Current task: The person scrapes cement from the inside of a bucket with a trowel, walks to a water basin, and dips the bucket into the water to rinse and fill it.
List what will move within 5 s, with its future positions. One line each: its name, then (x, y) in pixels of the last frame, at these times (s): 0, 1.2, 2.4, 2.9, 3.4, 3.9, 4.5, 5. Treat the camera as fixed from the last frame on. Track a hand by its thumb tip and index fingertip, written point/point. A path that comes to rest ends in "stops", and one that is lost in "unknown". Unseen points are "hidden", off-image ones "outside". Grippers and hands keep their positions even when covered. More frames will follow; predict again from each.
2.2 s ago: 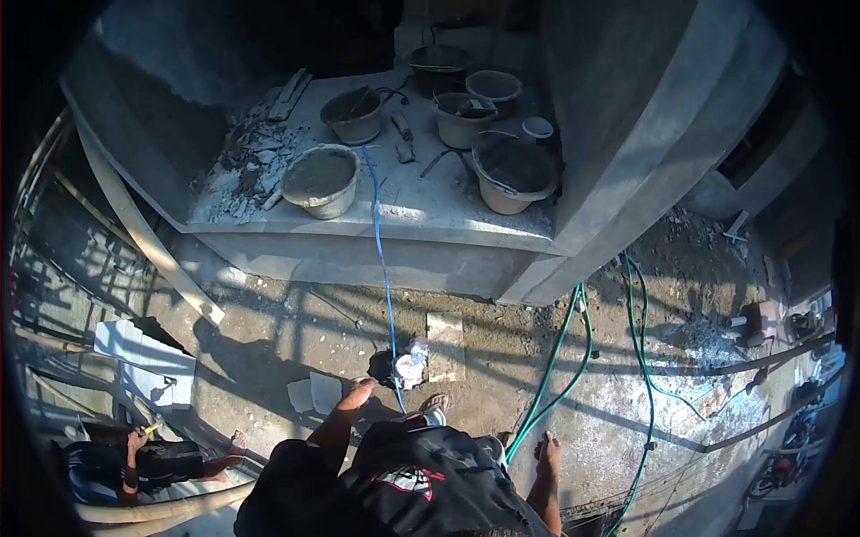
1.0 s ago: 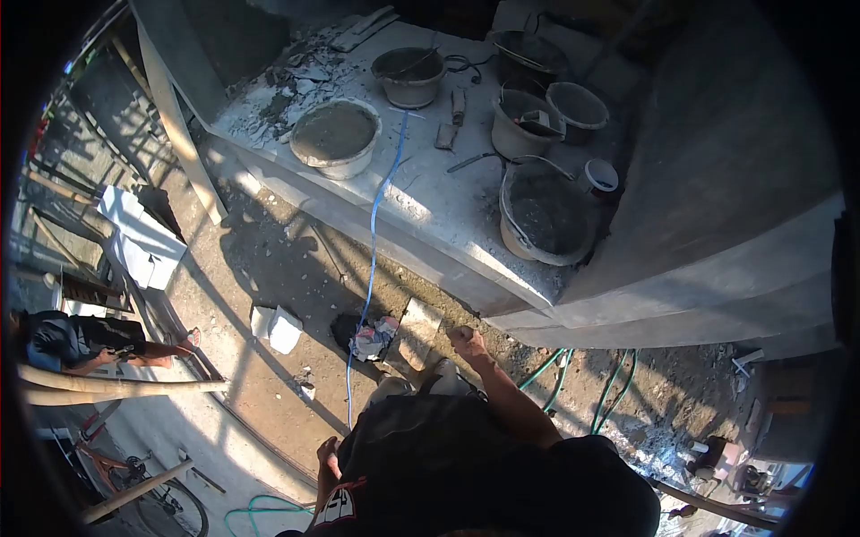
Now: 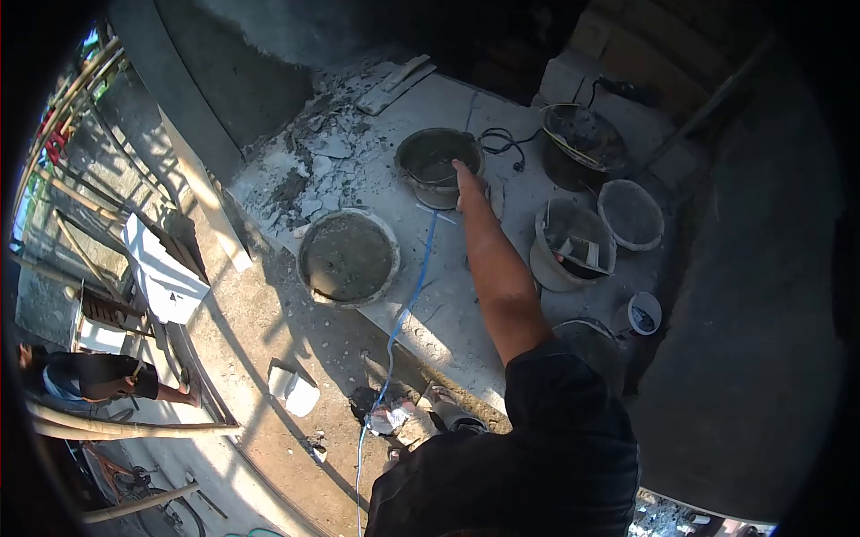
dark cement-coated bucket: (438, 166) (462, 264) (459, 333) stops
left hand: (344, 497)/(350, 500) (336, 507)/(339, 508) (331, 477)/(330, 475) (338, 475)/(337, 474) (348, 471)/(348, 471) (352, 482)/(352, 482) stops
right hand: (456, 161)/(476, 181) (471, 317)/(490, 302) (468, 395)/(476, 388) (507, 417)/(487, 391) (612, 249)/(621, 238) (562, 265)/(568, 248) (587, 247)/(587, 234) (590, 237)/(594, 234)

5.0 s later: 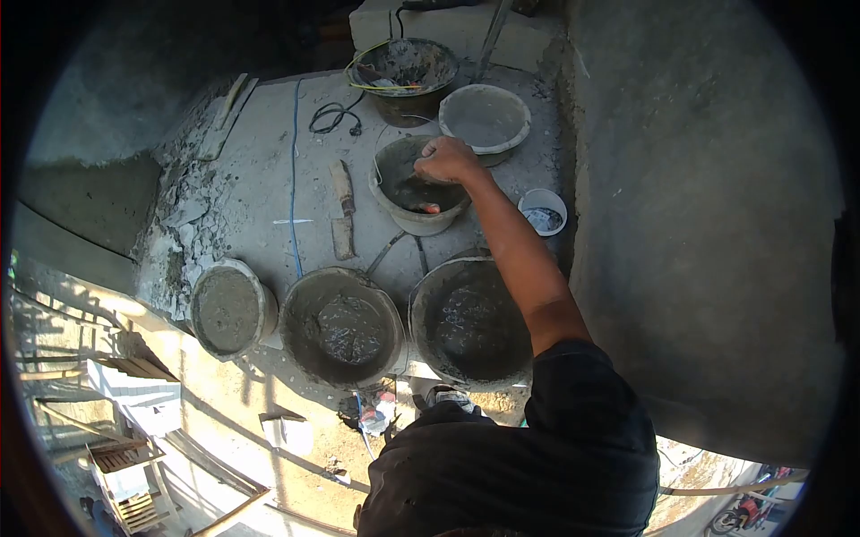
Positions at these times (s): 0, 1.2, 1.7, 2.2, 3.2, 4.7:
flat rectangular plastering trowel: (429, 187) (421, 195) (420, 194) (429, 194) (435, 186) (332, 170)
left hand: (358, 495)/(360, 495) (363, 494)/(366, 494) (360, 497)/(364, 498) (365, 500)/(367, 497) (347, 492)/(351, 488) (299, 480)/(295, 475)
right hand: (419, 169)/(428, 162) (436, 218)/(424, 188) (439, 216)/(428, 188) (445, 209)/(426, 179) (424, 173)/(434, 166) (323, 142)/(333, 144)

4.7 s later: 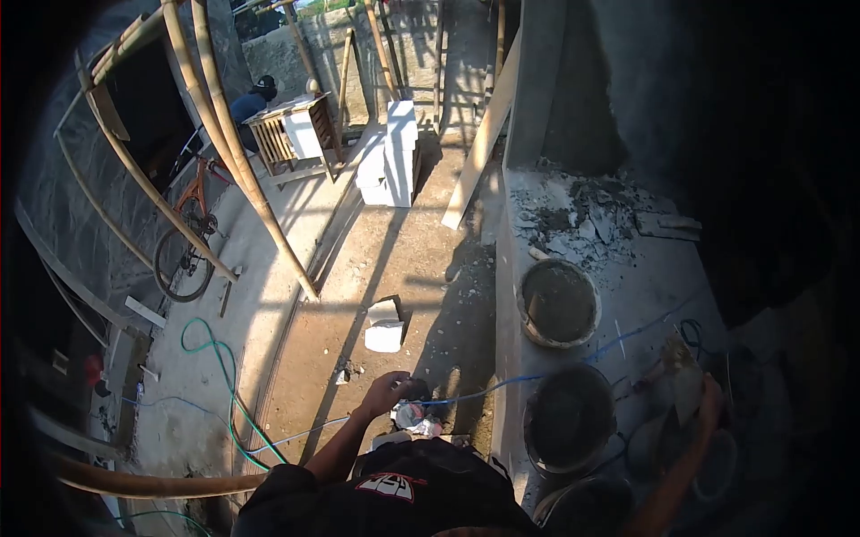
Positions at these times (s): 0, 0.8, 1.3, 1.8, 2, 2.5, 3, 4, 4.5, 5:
light gray bucket with wire handle: (654, 450) (654, 450) (654, 450) (654, 450) (654, 450) (654, 450) (654, 450) (654, 450) (654, 450) (676, 445)
flat rectangular plastering trowel: (683, 380) (656, 375) (656, 380) (655, 383) (655, 384) (654, 396) stops
brush with orange-tipped wooden handle: hidden hidden hidden hidden hidden hidden (667, 461) (676, 455) (682, 453) (690, 454)
left hand: (410, 385)/(408, 377) (349, 453)/(351, 455) (352, 436)/(353, 438) (348, 448)/(349, 450) (350, 447)/(352, 448) (355, 445)/(357, 446) (355, 420)/(357, 425) (486, 331)/(488, 323) (660, 417)/(659, 407) (681, 417)/(667, 418)
right hand: (709, 375)/(703, 378) (656, 374)/(672, 388) (649, 382)/(665, 390) (639, 385)/(652, 395) (641, 394)/(645, 399) (650, 374)/(663, 376) (729, 394)/(734, 396) (675, 459)/(677, 455) (677, 455)/(679, 455) (685, 462)/(685, 465)

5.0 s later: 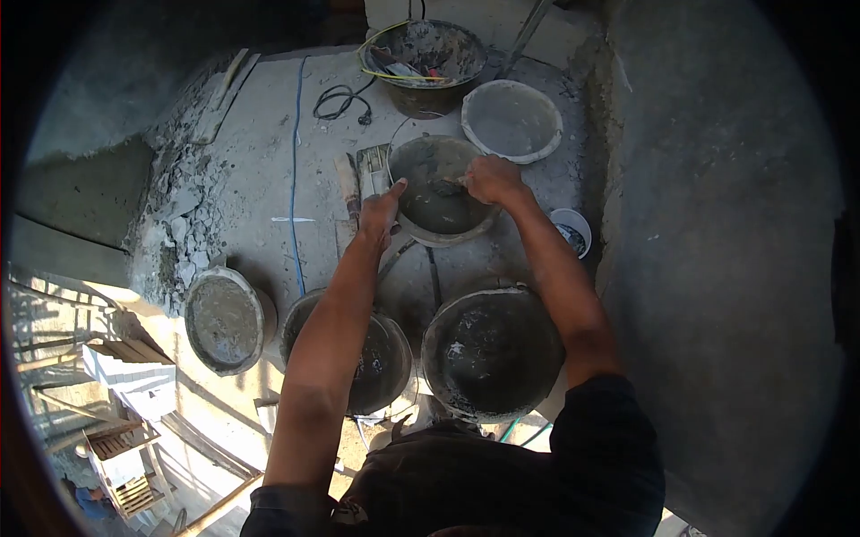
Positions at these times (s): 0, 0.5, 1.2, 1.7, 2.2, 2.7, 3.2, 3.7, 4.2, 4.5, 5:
light gray bucket with wire handle: (442, 189) (441, 197) (221, 307) (172, 488) outside (246, 522) (255, 515) (265, 514) (266, 505) stops
brush with orange-tipped wooden handle: (460, 183) (461, 176) (204, 266) (153, 479) (219, 531) (250, 500) (263, 489) (275, 484) (275, 468) stops
bent dark metal rod: hidden hidden (201, 287) (183, 445) (195, 527) hidden hidden hidden (246, 487) (271, 429) (381, 231)
left hand: (398, 182)/(395, 196) (401, 201)/(388, 205) (190, 334)/(191, 339) (182, 503)/(186, 501) outside outside outside outside stops
right hand: (473, 183)/(479, 180) (481, 178)/(483, 170) (262, 235)/(264, 218) (170, 444)/(162, 432) (219, 511)/(215, 501) (247, 493)/(245, 488) (255, 480)/(254, 477) (263, 476)/(261, 473) (265, 489)/(259, 483) (232, 488)/(226, 479) (356, 227)/(369, 195)

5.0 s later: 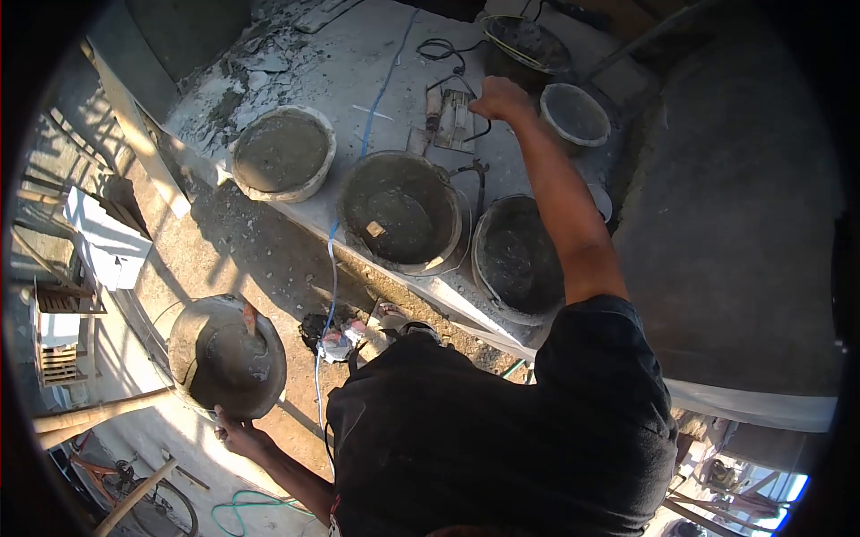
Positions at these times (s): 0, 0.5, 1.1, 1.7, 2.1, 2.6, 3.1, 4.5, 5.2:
light gray bucket with wire handle: (227, 357) (229, 366) (237, 382) (242, 378) (241, 372) (235, 352) (243, 342) (211, 374) (220, 375)
brush with orange-tipped wooden handle: (251, 326) (252, 335) (257, 351) (262, 348) (264, 353) (243, 304) (274, 302) (212, 361) (220, 364)
bent dark metal rod: (478, 126) (487, 146) (494, 164) stops
left hand: (215, 407)/(225, 416) (222, 417)/(230, 427) (236, 428)/(244, 439) (244, 430)/(252, 437) (235, 425)/(244, 430) (228, 401)/(234, 411) (228, 389)/(234, 397) (215, 411)/(221, 422) (224, 411)/(229, 422)

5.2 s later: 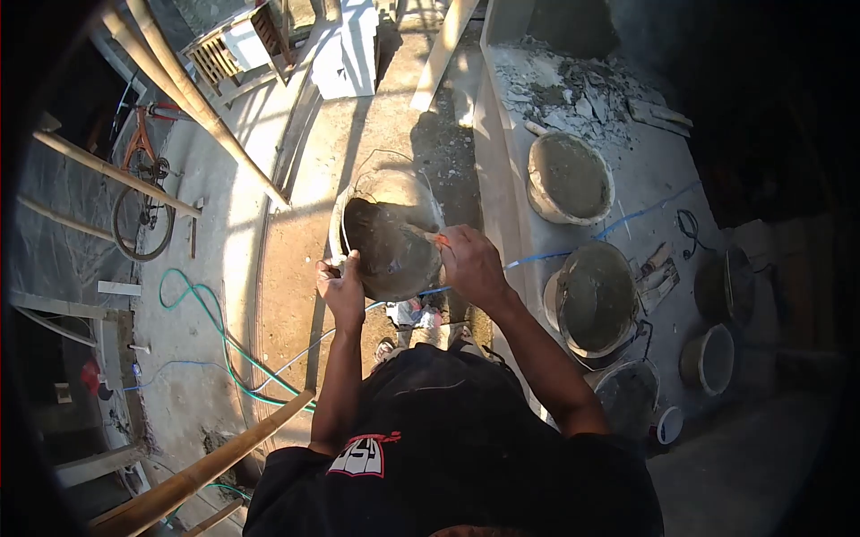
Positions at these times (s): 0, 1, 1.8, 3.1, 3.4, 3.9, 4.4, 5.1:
light gray bucket with wire handle: (388, 235) (376, 236) (394, 236) (395, 224) (392, 229) (370, 238) (371, 236) (335, 287)
brush with orange-tipped wooden handle: (419, 234) (404, 235) (431, 232) (469, 218) (490, 223) (746, 325) (673, 353) (644, 343)
left hand: (354, 254)/(344, 264) (341, 256)/(331, 270) (354, 250)/(342, 264) (350, 240)/(338, 254) (350, 242)/(333, 256) (334, 248)/(326, 255) (332, 254)/(325, 263) (302, 310)/(298, 321)
right hand: (447, 247)/(447, 239) (435, 243)/(437, 237) (458, 246)/(460, 243) (514, 238)/(506, 235) (536, 235)/(531, 235) (742, 326)/(734, 329) (668, 359)/(671, 365) (693, 216)/(699, 211)

